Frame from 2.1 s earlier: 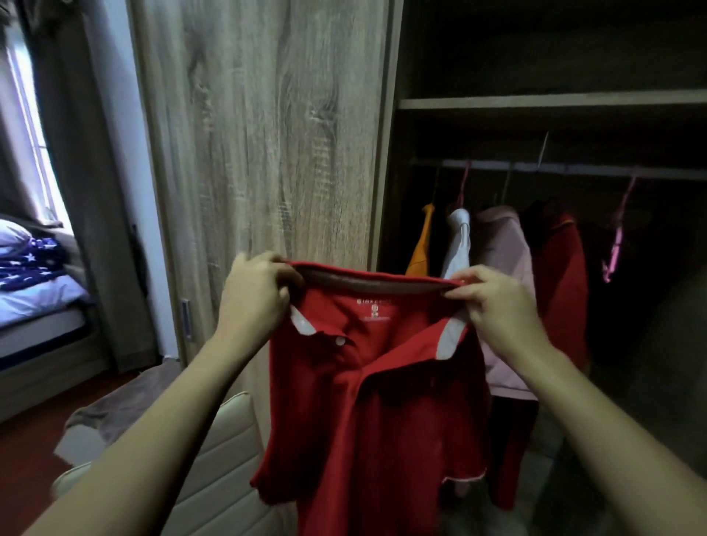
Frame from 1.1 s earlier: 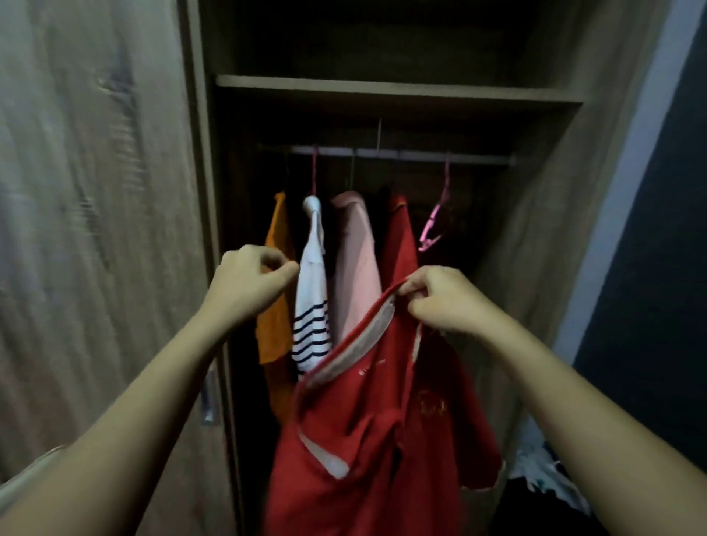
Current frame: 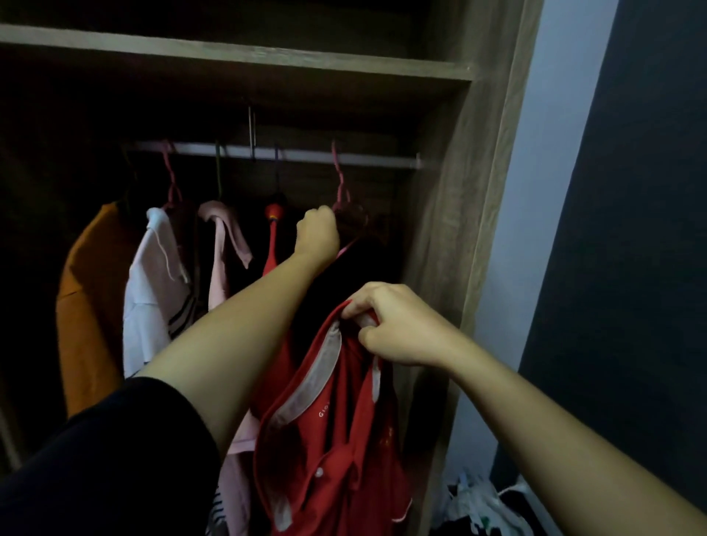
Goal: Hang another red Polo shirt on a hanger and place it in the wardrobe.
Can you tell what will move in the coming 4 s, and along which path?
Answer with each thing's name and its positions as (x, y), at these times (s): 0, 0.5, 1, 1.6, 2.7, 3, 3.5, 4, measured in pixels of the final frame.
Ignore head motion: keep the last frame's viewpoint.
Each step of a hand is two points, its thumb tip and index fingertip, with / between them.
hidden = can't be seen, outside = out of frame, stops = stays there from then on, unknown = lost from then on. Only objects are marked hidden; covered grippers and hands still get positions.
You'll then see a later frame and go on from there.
red polo shirt with gold deer logo: (337, 453) (287, 529) outside outside outside outside outside outside
pink plastic hanger: (347, 221) (253, 228) outside outside outside outside outside outside
left hand: (322, 227)/(320, 219) (164, 239)/(174, 241) outside outside outside outside outside outside
right hand: (371, 329)/(338, 319) (315, 383)/(283, 386) (230, 474)/(214, 481) outside outside outside/(112, 500) outside/(120, 512) outside

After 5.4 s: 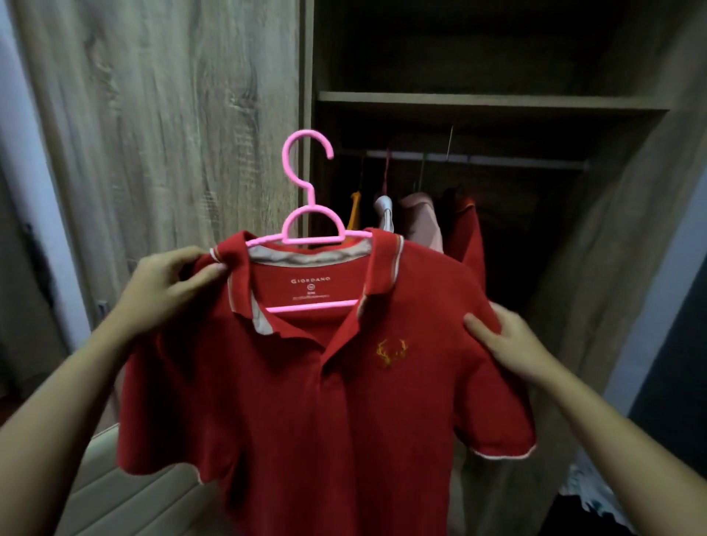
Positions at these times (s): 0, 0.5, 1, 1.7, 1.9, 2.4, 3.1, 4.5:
red polo shirt with gold deer logo: (331, 398) (331, 404) (342, 412) (352, 423) (361, 420) (418, 423) (528, 370) (512, 294)
pink plastic hanger: (313, 249) (331, 259) (347, 257) (361, 264) (368, 270) (470, 276) (553, 243) (512, 198)
left hand: (228, 267)/(223, 272) (245, 273)/(252, 276) (252, 267)/(252, 270) (302, 303)/(258, 271) (284, 287)/(276, 288) (411, 296)/(391, 295) (491, 264)/(475, 264) (499, 224)/(475, 202)
right hand: (464, 313)/(461, 313) (435, 267)/(435, 249) (391, 312)/(413, 238) (405, 323)/(437, 265) (417, 327)/(437, 261) (444, 249)/(432, 276) (524, 254)/(530, 255) (508, 201)/(514, 195)

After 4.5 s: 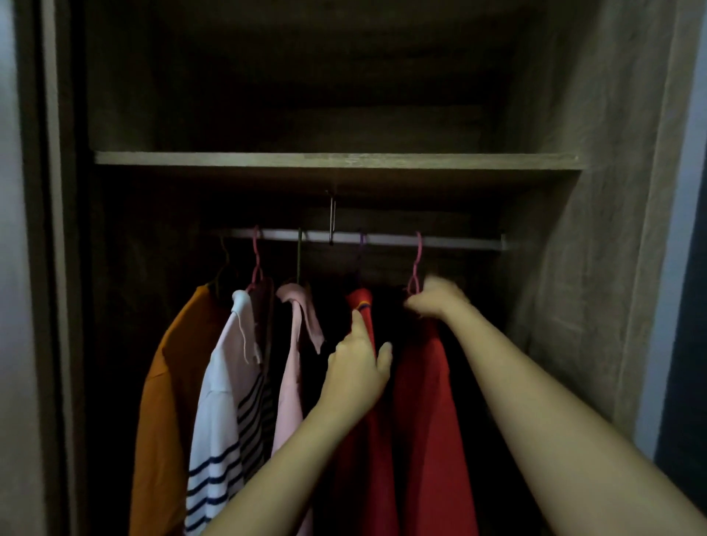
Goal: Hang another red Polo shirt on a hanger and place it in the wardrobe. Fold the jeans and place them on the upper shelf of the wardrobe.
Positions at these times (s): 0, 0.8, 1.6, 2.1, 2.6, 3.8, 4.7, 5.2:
left hand: (383, 337)/(351, 301) outside unknown
right hand: (406, 295)/(418, 285) outside unknown

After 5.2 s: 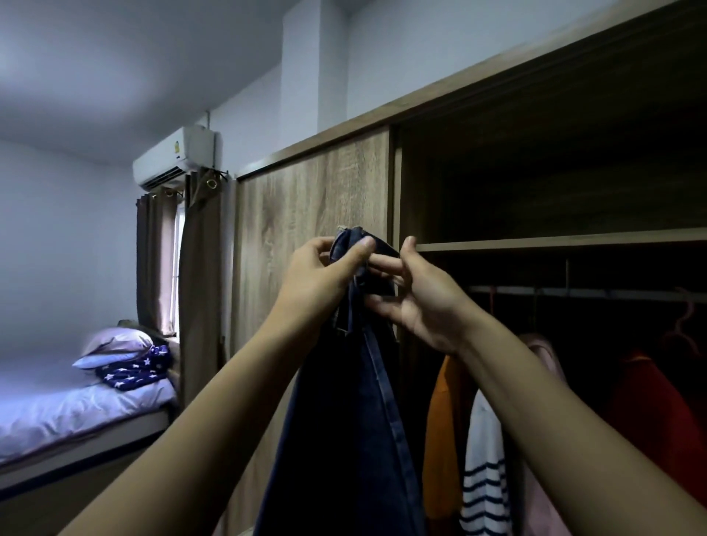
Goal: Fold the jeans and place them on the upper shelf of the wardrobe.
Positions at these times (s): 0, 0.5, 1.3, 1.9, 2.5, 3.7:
blue jeans: (345, 409) (361, 428) (360, 467) (353, 482) outside outside
left hand: (365, 249)/(356, 246) (324, 262)/(333, 256) (329, 254)/(316, 255) (305, 270)/(297, 266) (275, 430)/(300, 466) (264, 487)/(273, 465)
right hand: (401, 240)/(358, 256) (399, 277)/(412, 282) (450, 447)/(447, 462) (424, 462)/(434, 487) (414, 442)/(406, 446) outside/(409, 457)

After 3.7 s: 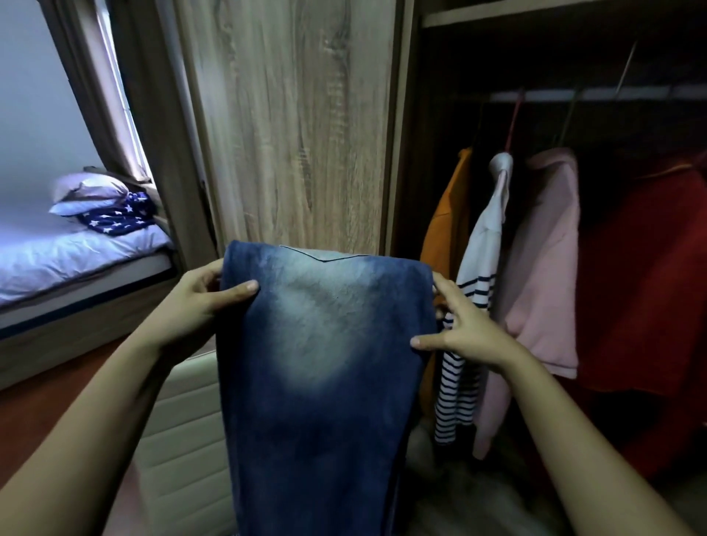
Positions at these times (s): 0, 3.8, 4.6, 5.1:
blue jeans: (320, 381) (311, 400) (271, 391) (260, 391)
left hand: (261, 291)/(268, 275) (231, 367)/(209, 270) (193, 291)/(186, 291) (175, 246)/(183, 252)
right hand: (407, 342)/(413, 268) (402, 289)/(381, 297) (381, 300)/(372, 289) (333, 331)/(344, 304)

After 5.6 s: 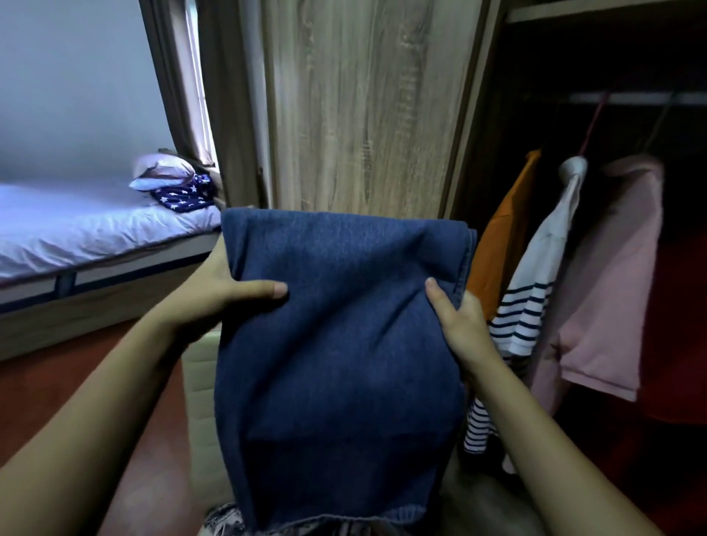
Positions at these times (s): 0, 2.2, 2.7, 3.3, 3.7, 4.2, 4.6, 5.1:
blue jeans: (340, 365) (351, 350) (358, 332) (346, 369) (373, 333) (482, 352) outside outside
left hand: (291, 287)/(283, 237) (281, 325)/(281, 249) (286, 284)/(275, 275) (294, 278)/(294, 279) (318, 349)/(313, 327) (414, 350)/(405, 327) (602, 160)/(583, 131) outside
right hand: (422, 282)/(413, 280) (451, 337)/(466, 240) (445, 276)/(448, 279) (414, 371)/(415, 346) (438, 342)/(444, 328) (527, 383)/(556, 356) outside outside

